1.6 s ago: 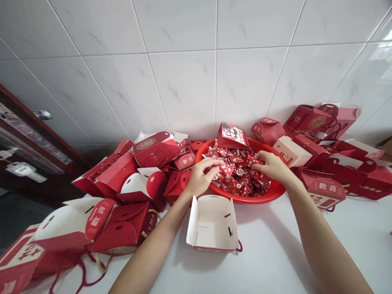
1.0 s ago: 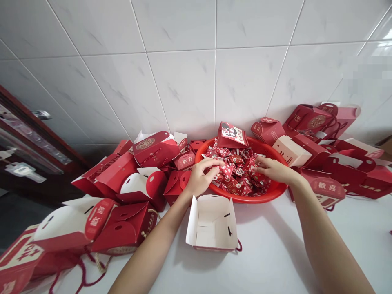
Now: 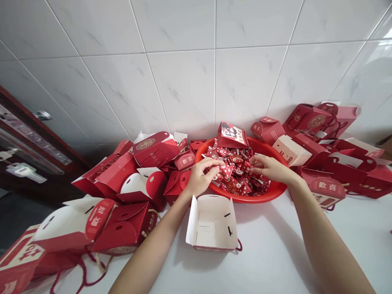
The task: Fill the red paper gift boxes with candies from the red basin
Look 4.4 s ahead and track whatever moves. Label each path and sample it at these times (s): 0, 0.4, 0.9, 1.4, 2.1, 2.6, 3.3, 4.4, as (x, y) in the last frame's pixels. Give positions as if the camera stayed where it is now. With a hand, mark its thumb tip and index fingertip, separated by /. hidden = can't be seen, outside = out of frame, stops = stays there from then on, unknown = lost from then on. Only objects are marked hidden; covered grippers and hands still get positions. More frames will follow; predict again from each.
right hand: (249, 169)/(250, 168) (263, 163)/(264, 164) (257, 169)/(252, 167) (254, 177)/(250, 175) (249, 176)/(245, 165) (260, 165)/(253, 159) (259, 185)/(251, 181) (236, 165)/(241, 159)

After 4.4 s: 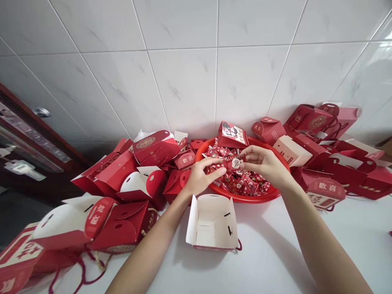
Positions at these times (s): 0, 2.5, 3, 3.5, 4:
red candy packet with gold pattern: hidden (217, 233) (219, 241) (218, 237) (229, 241)
dark red candy with cream label: (233, 164) (249, 233) (249, 236) (243, 224) (235, 192)
left hand: (225, 168)/(225, 162) (204, 223)/(228, 227) (210, 234)/(229, 245) (213, 219)/(225, 227) (234, 201)/(233, 183)
right hand: (236, 165)/(241, 158) (256, 238)/(247, 238) (255, 238)/(247, 242) (247, 229)/(242, 228) (238, 194)/(242, 185)

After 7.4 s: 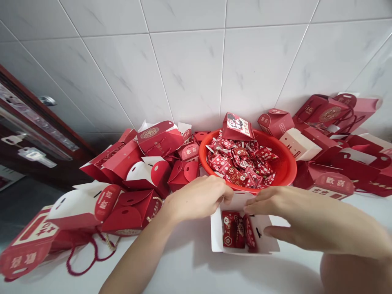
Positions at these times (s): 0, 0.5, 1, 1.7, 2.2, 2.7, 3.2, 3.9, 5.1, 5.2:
right hand: (264, 222)/(251, 226) (261, 162)/(250, 163) (256, 182)/(241, 172) (249, 168)/(239, 161) (244, 163)/(238, 155) (245, 165)/(238, 156) (247, 167)/(240, 161) (269, 158)/(257, 154) (257, 182)/(252, 188) unknown

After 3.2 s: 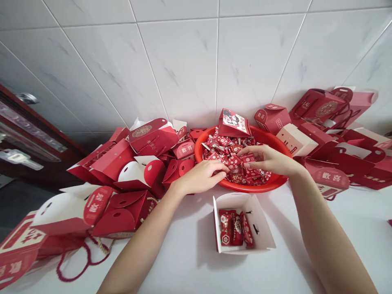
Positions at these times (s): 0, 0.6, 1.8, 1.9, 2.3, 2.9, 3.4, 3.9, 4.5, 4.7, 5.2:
red candy with round white label: hidden hidden hidden hidden hidden (245, 159) (238, 161) (229, 151) (230, 151) (232, 152) (233, 153)
left hand: (225, 173)/(231, 174) (226, 171)/(231, 167) (226, 170)/(231, 168) (226, 170)/(231, 169) (225, 170)/(231, 170) (226, 170)/(233, 171) (236, 160)/(235, 158) (226, 150)/(226, 148) (225, 149)/(224, 144) (223, 149)/(227, 144) (225, 151)/(230, 143)
right hand: (244, 165)/(236, 158) (266, 155)/(254, 151) (254, 180)/(249, 185) unknown

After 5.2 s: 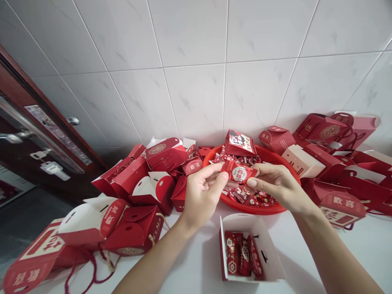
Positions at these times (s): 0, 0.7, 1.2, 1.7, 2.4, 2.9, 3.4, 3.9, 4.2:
red candy with round white label: (239, 174) (240, 175) (237, 180) (244, 191) (250, 215) (242, 241) (235, 257) (231, 249) hidden
left hand: (232, 172)/(236, 164) (232, 171)/(238, 166) (242, 179)/(245, 180) (245, 182)/(245, 191) (245, 201)/(236, 210) (228, 227)/(224, 229) (221, 227)/(220, 230) stops
right hand: (246, 181)/(251, 191) (247, 183)/(250, 192) (243, 189)/(248, 193) (248, 193)/(245, 184) (250, 207)/(246, 207) (248, 234)/(241, 243) (247, 243)/(247, 260) (247, 243)/(246, 261) (245, 254)/(243, 266)

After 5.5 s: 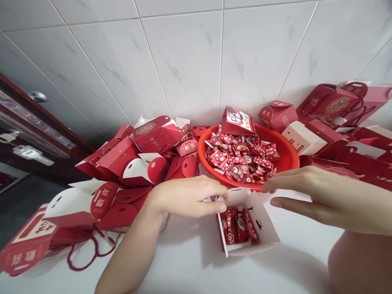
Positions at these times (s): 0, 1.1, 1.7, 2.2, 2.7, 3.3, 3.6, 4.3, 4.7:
red paper gift box with white interior: (244, 224) (240, 234) (244, 241) (240, 244) (229, 243) (231, 237) (232, 237) (229, 234) (228, 233)
left hand: (229, 208)/(228, 212) (209, 209)/(230, 221) (224, 220)/(228, 197) (210, 241)/(229, 196) (199, 241)/(223, 208) (208, 242)/(227, 205) (223, 237)/(227, 202) (235, 239)/(230, 217) (230, 234)/(229, 220)

